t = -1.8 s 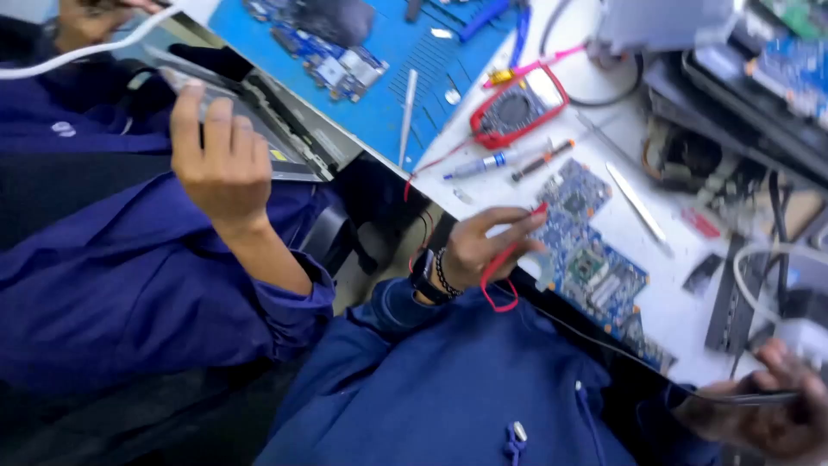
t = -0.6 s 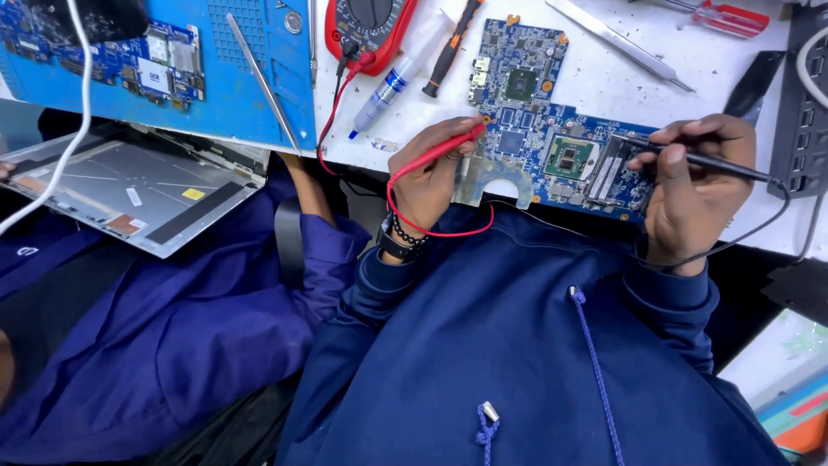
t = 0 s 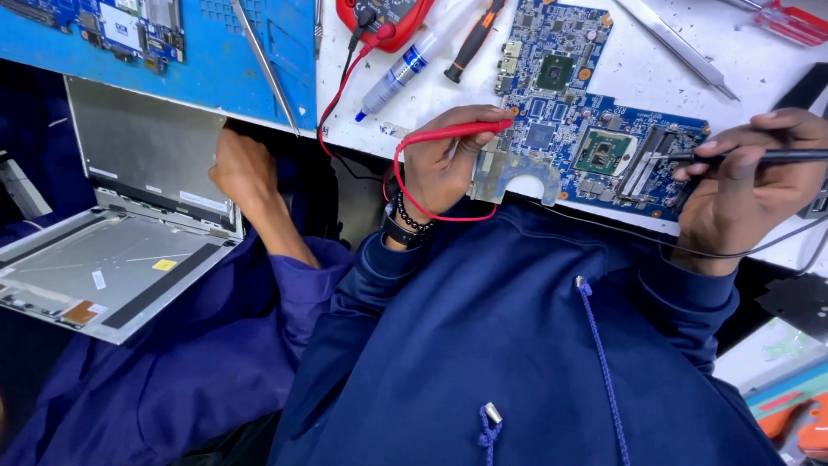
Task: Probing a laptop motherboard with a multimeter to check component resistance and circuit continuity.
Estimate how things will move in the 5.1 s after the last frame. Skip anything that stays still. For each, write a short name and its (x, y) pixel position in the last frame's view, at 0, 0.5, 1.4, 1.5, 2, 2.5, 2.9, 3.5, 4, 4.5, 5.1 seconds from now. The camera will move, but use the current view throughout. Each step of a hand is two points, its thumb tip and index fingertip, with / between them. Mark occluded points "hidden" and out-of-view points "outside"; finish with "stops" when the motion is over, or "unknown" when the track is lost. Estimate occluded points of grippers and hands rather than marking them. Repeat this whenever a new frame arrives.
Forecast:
red multimeter probe: (466, 128) (462, 121) (463, 125) (464, 127) (464, 131) (475, 129) (483, 124) stops
black multimeter probe: (757, 157) (764, 151) (778, 151) (787, 165) (806, 200) outside outside outside outside outside outside
right hand: (741, 147)/(762, 124) (730, 144)/(765, 120) (741, 146)/(762, 131) (757, 155)/(770, 147) (797, 195)/outside outside/(803, 271) (624, 4)/outside outside outside stops

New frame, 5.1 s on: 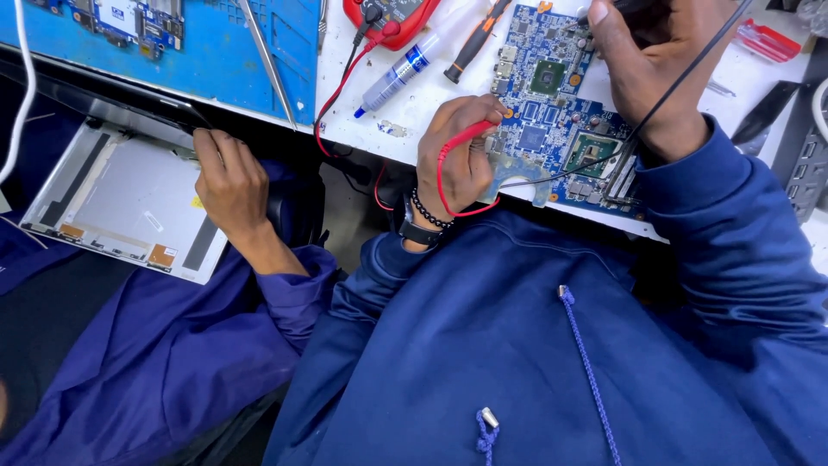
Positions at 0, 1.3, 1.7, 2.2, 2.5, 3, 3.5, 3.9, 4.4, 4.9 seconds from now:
red multimeter probe: (472, 131) (472, 130) (472, 131) (472, 131) (496, 148) (527, 164) (539, 145) (551, 137) (541, 145) (536, 144)
black multimeter probe: (640, 5) outside (645, 1) (668, 0) (676, 23) (610, 148) (603, 150) (615, 136) (610, 143) (602, 142)
orange and black screwdriver: (480, 35) (480, 35) (480, 35) (480, 35) (480, 35) (480, 35) (512, 21) outside (483, 13) outside
left hand: (473, 122)/(497, 112) (470, 124)/(496, 114) (472, 125)/(496, 114) (479, 122)/(498, 115) (512, 154)/(518, 119) (536, 142)/(530, 122) (495, 76)/(497, 60) (489, 13)/outside (456, 35)/outside outside
right hand: (598, 1)/outside (595, 2)/(607, 8) (596, 3)/(607, 8) (597, 10)/(615, 10) (599, 56)/(617, 36) (555, 156)/(568, 160) (568, 133)/(564, 153) (585, 117)/(590, 133) (582, 125)/(589, 141) (574, 130)/(577, 141)

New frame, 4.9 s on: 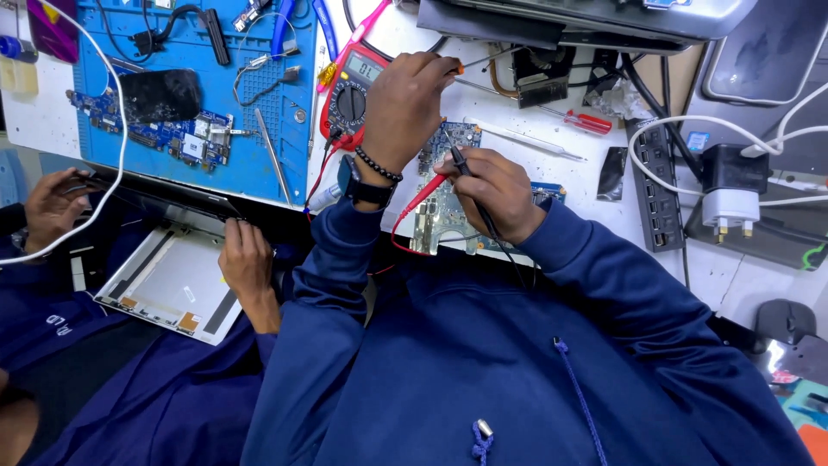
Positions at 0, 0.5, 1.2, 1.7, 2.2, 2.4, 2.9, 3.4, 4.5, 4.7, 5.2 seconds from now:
red multimeter probe: (428, 188) (422, 194) (429, 180) (435, 181) (397, 238) stops
black multimeter probe: (471, 184) (463, 191) (482, 184) (483, 184) (435, 223) (436, 219) (435, 223) (430, 229) stops
orange and black screwdriver: (457, 70) (467, 63) (482, 52) stops
clear syringe with blue label: (327, 198) (327, 198) (340, 184) (369, 180) (376, 129) (377, 95) (423, 102) (514, 129) (512, 111) stops
red digital multimeter: (352, 98) (352, 98) (352, 98) (352, 98) (352, 98) (352, 98) (352, 98) (352, 98) (361, 105) (367, 107) (386, 113)
left hand: (446, 77)/(453, 65) (467, 73)/(486, 68) (349, 187)/(336, 173) (328, 210)/(326, 198) (366, 129)/(393, 106) (402, 126)/(426, 113) (426, 140)/(440, 131) (486, 134)/(515, 105) (395, 134)/(337, 89) (403, 139)/(343, 93) (421, 152)/(364, 94)
right hand: (451, 177)/(454, 184) (442, 186)/(449, 193) (445, 167)/(455, 183) (447, 171)/(458, 187) (423, 234)/(429, 231) (423, 242)/(423, 229) (422, 240)/(422, 232) (421, 242)/(420, 237) (416, 235)/(422, 235) (415, 235)/(419, 235) (418, 236)/(415, 235)

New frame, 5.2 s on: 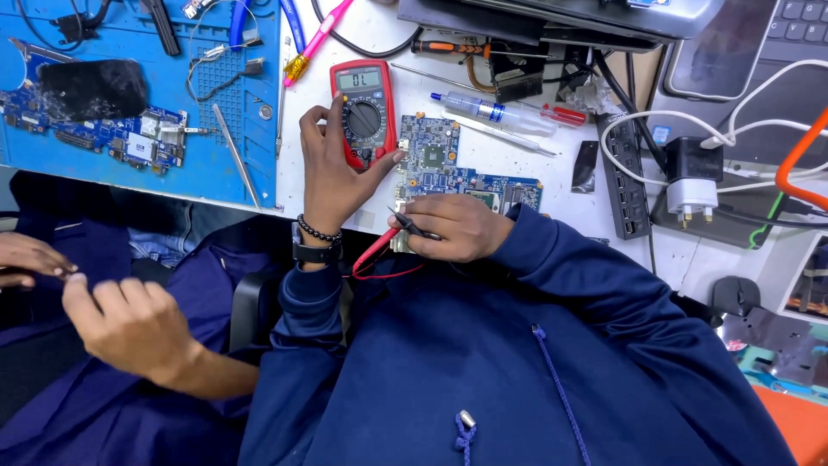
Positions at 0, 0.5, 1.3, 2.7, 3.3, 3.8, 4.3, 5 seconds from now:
red multimeter probe: (382, 241) (386, 227) (393, 208) (357, 212) (379, 211) (387, 202) (388, 203) (391, 207)
black multimeter probe: (415, 228) (424, 214) (455, 206) (557, 190) (475, 132) (481, 126) (480, 126) (482, 107)
left hand: (402, 153)/(339, 94) (356, 159)/(328, 127) (422, 202)/(414, 188) (371, 215)/(374, 203) (386, 205)/(397, 202) (392, 200)/(401, 193) stops
right hand: (407, 240)/(403, 240) (409, 222)/(410, 225) (417, 195)/(429, 207) (564, 199)/(544, 168) (454, 136)/(459, 133) (458, 130)/(466, 128) (455, 133)/(461, 132) (448, 106)/(459, 102)

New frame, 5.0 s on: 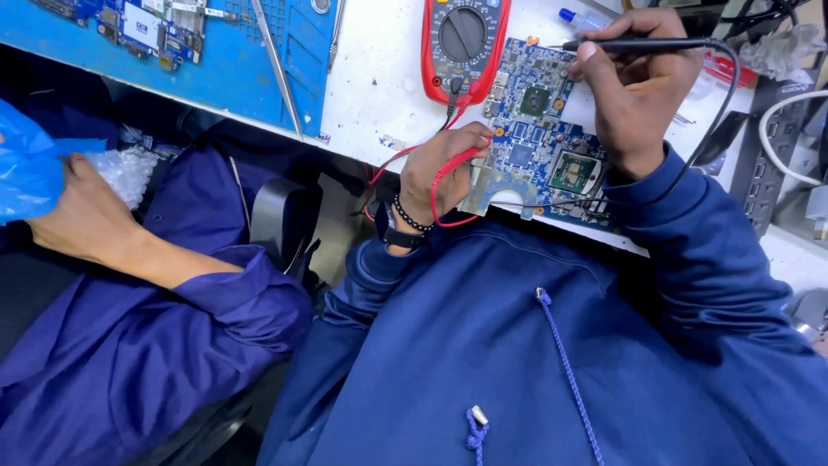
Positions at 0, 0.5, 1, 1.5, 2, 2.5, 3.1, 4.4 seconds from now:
right hand: (585, 36)/(603, 32) (577, 37)/(592, 37) (574, 38)/(590, 38) (573, 38)/(588, 39) (569, 41)/(584, 40) stops

